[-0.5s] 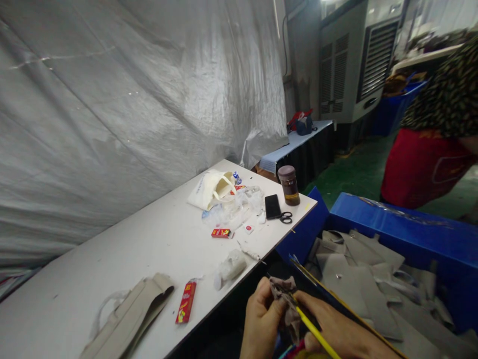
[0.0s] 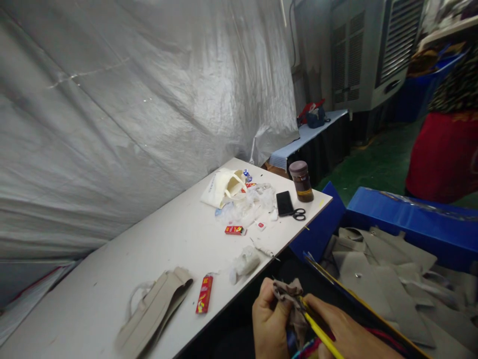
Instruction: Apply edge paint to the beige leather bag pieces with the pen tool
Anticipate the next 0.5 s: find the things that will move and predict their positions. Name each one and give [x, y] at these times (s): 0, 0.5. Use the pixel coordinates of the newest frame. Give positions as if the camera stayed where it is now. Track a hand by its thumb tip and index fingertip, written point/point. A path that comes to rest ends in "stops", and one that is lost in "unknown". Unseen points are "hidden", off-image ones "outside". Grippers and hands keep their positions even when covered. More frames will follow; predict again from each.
yellow-handled scissors: [314, 325] [325, 314]
crumpled grey-pink rag: [282, 301] [261, 306]
right hand: [326, 356]/[309, 332] [321, 333]/[313, 307]

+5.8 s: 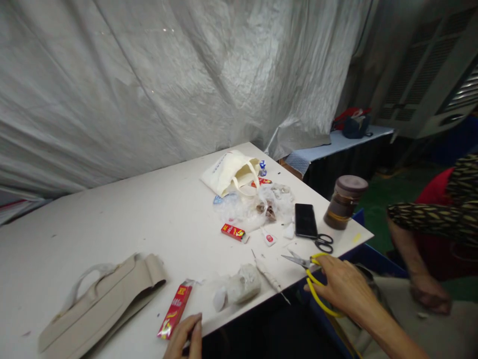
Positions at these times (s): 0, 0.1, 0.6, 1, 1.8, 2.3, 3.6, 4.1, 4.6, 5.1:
yellow-handled scissors: [315, 276] [313, 274] [302, 264] [299, 262] [293, 256] stops
small white glue bottle: [220, 298] [220, 298] [220, 298] [220, 298] [219, 301] [220, 299] [259, 304] [255, 298] [253, 298] [250, 297]
right hand: [313, 281]/[316, 266] [310, 278]/[314, 264] [302, 269]/[303, 255] unknown

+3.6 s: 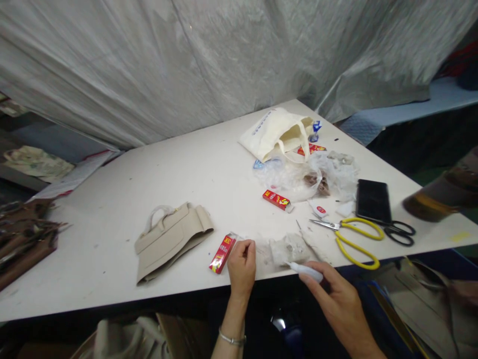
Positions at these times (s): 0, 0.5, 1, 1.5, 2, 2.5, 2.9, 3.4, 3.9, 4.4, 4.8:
small white glue bottle: [306, 271] [302, 264] [300, 264] [297, 263] [296, 263] [295, 262] [294, 262] [299, 259] [333, 246] [371, 232] [357, 242]
right hand: [303, 276]/[302, 268] [299, 270]/[298, 263] [299, 270]/[297, 263] [298, 267]/[295, 261] [297, 266]/[294, 260] [297, 266]/[293, 262] [297, 265]/[293, 260] [299, 264]/[297, 260] [324, 251]/[328, 240] [367, 233]/[364, 229] [355, 237]/[356, 235]

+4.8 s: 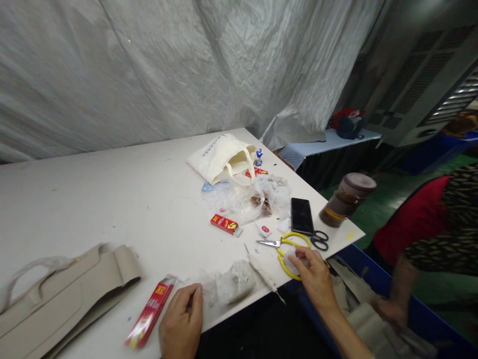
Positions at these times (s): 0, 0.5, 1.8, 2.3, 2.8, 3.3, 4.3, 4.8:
small white glue bottle: [293, 260] [296, 245] [290, 246] [290, 246] [290, 246] hidden hidden [279, 253]
right hand: [292, 255]/[294, 252] [297, 245]/[298, 239] [298, 268]/[298, 262] [298, 281]/[292, 277] [288, 274]/[285, 271] [282, 243]/[283, 239] [284, 242]/[282, 241] [283, 251]/[276, 247]

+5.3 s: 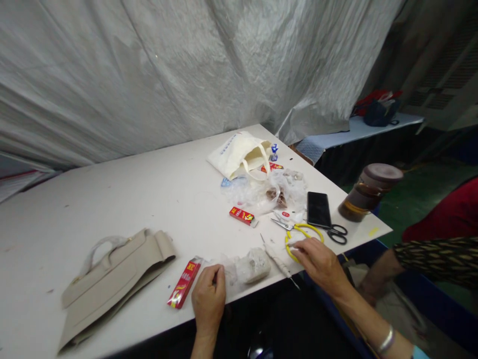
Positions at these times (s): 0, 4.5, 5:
beige leather bag with handles: [116, 279] [65, 327] [20, 353]
left hand: [221, 270]/[223, 271] [155, 278]/[144, 258] [5, 320]/[41, 290]

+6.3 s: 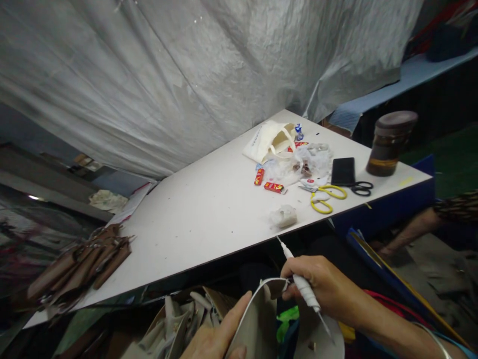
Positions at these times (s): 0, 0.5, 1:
beige leather bag with handles: [282, 324] [293, 311] [291, 279]
white double-tipped pen tool: [304, 286] [305, 278] [306, 251]
right hand: [283, 295]/[285, 292] [284, 279]/[290, 285] [289, 248]/[288, 253]

